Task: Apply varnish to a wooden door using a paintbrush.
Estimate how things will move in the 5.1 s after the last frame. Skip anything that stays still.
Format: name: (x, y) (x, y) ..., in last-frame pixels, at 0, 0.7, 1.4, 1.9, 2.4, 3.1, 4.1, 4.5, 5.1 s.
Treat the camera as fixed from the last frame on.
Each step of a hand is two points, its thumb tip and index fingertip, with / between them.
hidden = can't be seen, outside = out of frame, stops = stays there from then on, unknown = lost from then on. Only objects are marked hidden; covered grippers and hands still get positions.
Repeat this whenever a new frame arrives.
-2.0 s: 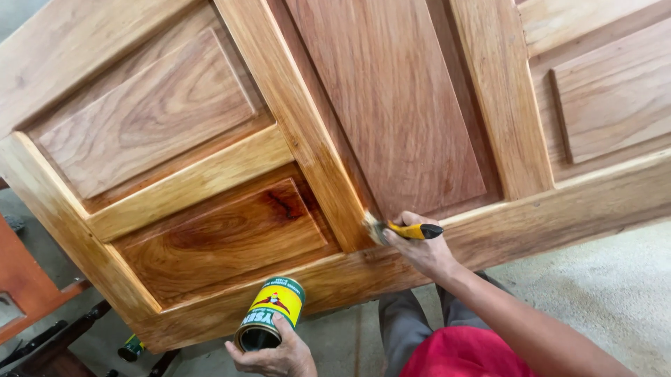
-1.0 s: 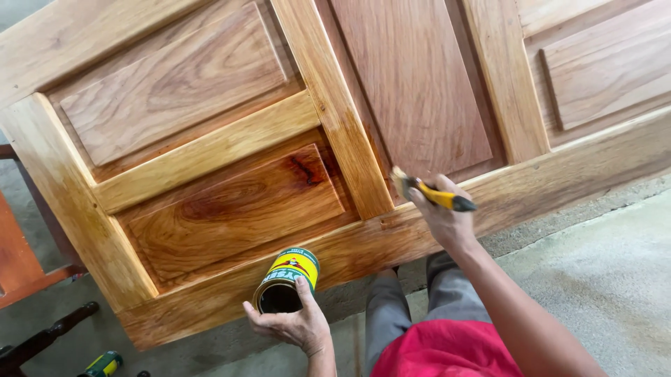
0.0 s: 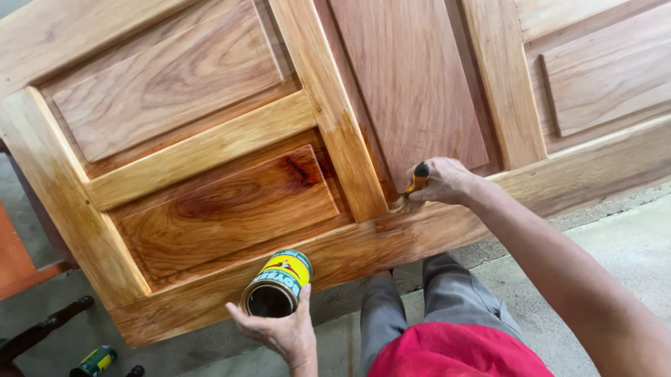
open green and yellow varnish can: (278, 285) (285, 262) (285, 263) (283, 265) (283, 265) (281, 265) (272, 270) (278, 270) (286, 266)
paintbrush with yellow and black handle: (414, 184) (400, 177) (395, 177) (410, 160) (409, 141) (398, 219) (428, 245) (382, 245) (362, 263)
left hand: (308, 288)/(227, 306) (311, 266)/(234, 272) (310, 264)/(243, 271) (312, 264)/(244, 270) (311, 264)/(246, 271) (306, 265)/(244, 271) (302, 266)/(241, 271) (303, 267)/(244, 271) (307, 268)/(249, 271)
right hand: (409, 201)/(411, 188) (401, 191)/(407, 188) (395, 185)/(401, 189) (392, 161)/(406, 166) (396, 152)/(405, 155) (388, 225)/(398, 224) (408, 240)/(419, 244) (368, 247)/(376, 245) (353, 268)/(363, 263)

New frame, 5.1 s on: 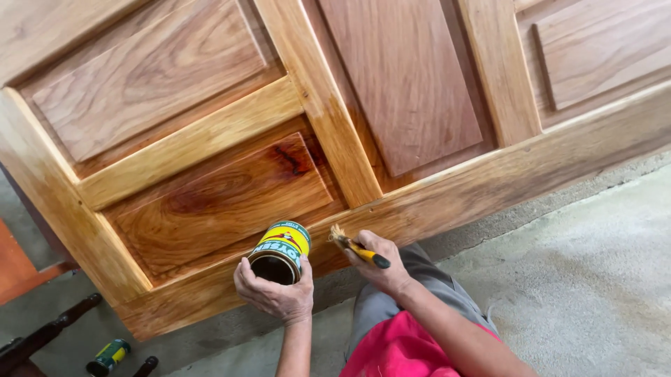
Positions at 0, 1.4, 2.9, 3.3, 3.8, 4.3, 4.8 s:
paintbrush with yellow and black handle: (359, 247) (396, 246) (393, 242) (487, 227) (433, 233) (438, 217) (417, 167)
right hand: (350, 253)/(360, 247) (391, 237)/(401, 238) (388, 241)/(395, 235) (470, 225)/(483, 225) (419, 230)/(429, 228) (432, 211)/(440, 206) (412, 185)/(418, 174)

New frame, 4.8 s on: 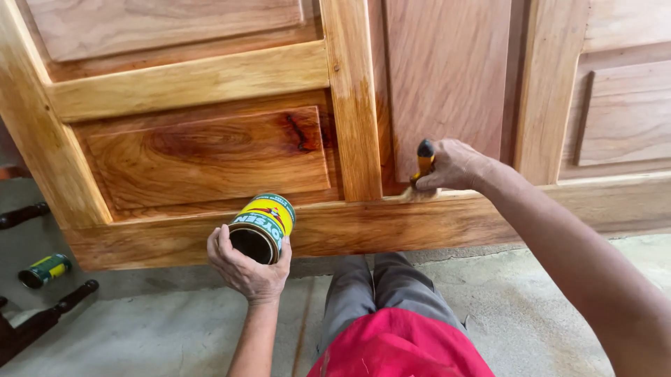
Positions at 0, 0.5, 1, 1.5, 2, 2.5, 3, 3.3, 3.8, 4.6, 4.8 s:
paintbrush with yellow and black handle: (421, 170) (401, 167) (404, 182) (465, 173) (482, 174) (418, 227) (493, 199) (469, 202) (453, 192) (525, 144) (502, 163)
right hand: (411, 187)/(420, 177) (391, 178)/(399, 180) (397, 192)/(405, 189) (456, 188)/(466, 182) (479, 185)/(492, 179) (434, 221)/(426, 203) (503, 200)/(491, 190) (478, 202)/(477, 193) (445, 190)/(445, 187) (514, 151)/(519, 163) (503, 174)/(507, 181)

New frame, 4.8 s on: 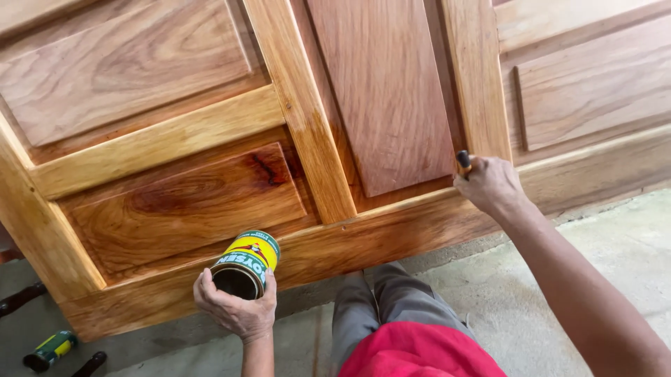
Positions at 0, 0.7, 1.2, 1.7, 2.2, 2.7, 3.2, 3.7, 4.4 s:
open green and yellow varnish can: (244, 266) (247, 267) (247, 267) (250, 268) (250, 269) (249, 268) (250, 269) (244, 275) (230, 277)
paintbrush with yellow and black handle: (464, 168) (476, 153) (450, 171) (404, 175) (389, 165) (392, 139) (409, 226) (358, 152) (401, 256)
left hand: (268, 270)/(206, 271) (270, 269)/(209, 271) (270, 270)/(208, 273) (272, 271)/(211, 271) (272, 272)/(209, 273) (272, 272)/(209, 273) (273, 269)/(210, 273) (269, 275)/(205, 278) (276, 294)/(197, 281)
right hand: (468, 177)/(473, 183) (480, 166)/(487, 173) (460, 176)/(464, 178) (396, 193)/(398, 184) (395, 159)/(381, 156) (382, 157)/(387, 153) (406, 234)/(397, 220) (349, 159)/(361, 157) (381, 252)/(390, 249)

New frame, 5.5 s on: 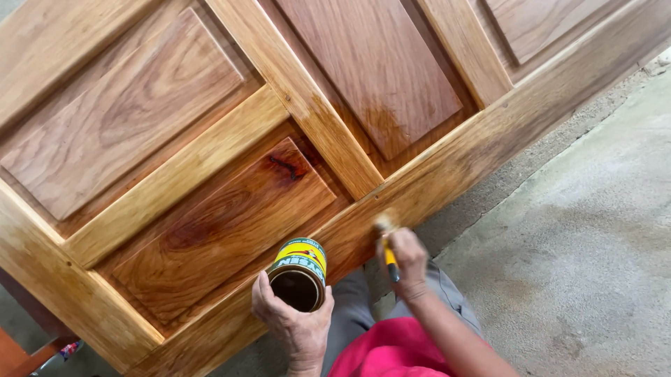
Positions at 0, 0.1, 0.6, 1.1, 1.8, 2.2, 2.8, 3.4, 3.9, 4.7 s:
open green and yellow varnish can: (297, 275) (297, 275) (331, 246) (375, 200) (394, 186) (383, 181) (373, 187) (364, 185) (366, 188) (361, 189)
paintbrush with yellow and black handle: (389, 247) (374, 250) (464, 186) (523, 147) (503, 152) (480, 160) (430, 177) (420, 200) (409, 182) (451, 49)
left hand: (327, 287)/(259, 274) (327, 288)/(261, 274) (357, 264)/(297, 237) (395, 221)/(350, 180) (424, 204)/(361, 177) (416, 190)/(347, 181) (402, 188)/(347, 177) (403, 192)/(353, 164) (398, 194)/(349, 174) (395, 195)/(323, 195)
right hand: (388, 235)/(393, 241) (371, 241)/(379, 243) (459, 180)/(462, 182) (503, 144)/(506, 151) (490, 153)/(493, 149) unknown

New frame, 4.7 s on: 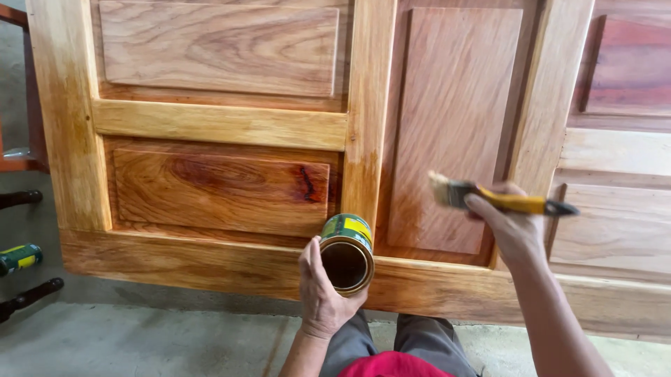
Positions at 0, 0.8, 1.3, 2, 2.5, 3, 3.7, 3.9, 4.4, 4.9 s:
paintbrush with yellow and black handle: (501, 200) (446, 148) (418, 263) (420, 256) (453, 190) (479, 192) (453, 244) (455, 218) (415, 227) (455, 235)
right hand: (471, 200)/(477, 197) (431, 158)/(438, 156) (412, 258)/(413, 252) (417, 249)/(413, 244) (447, 191)/(447, 189) (464, 198)/(472, 199) (445, 251)/(452, 245) (440, 230)/(446, 221) (409, 234)/(416, 227) (454, 228)/(451, 224)

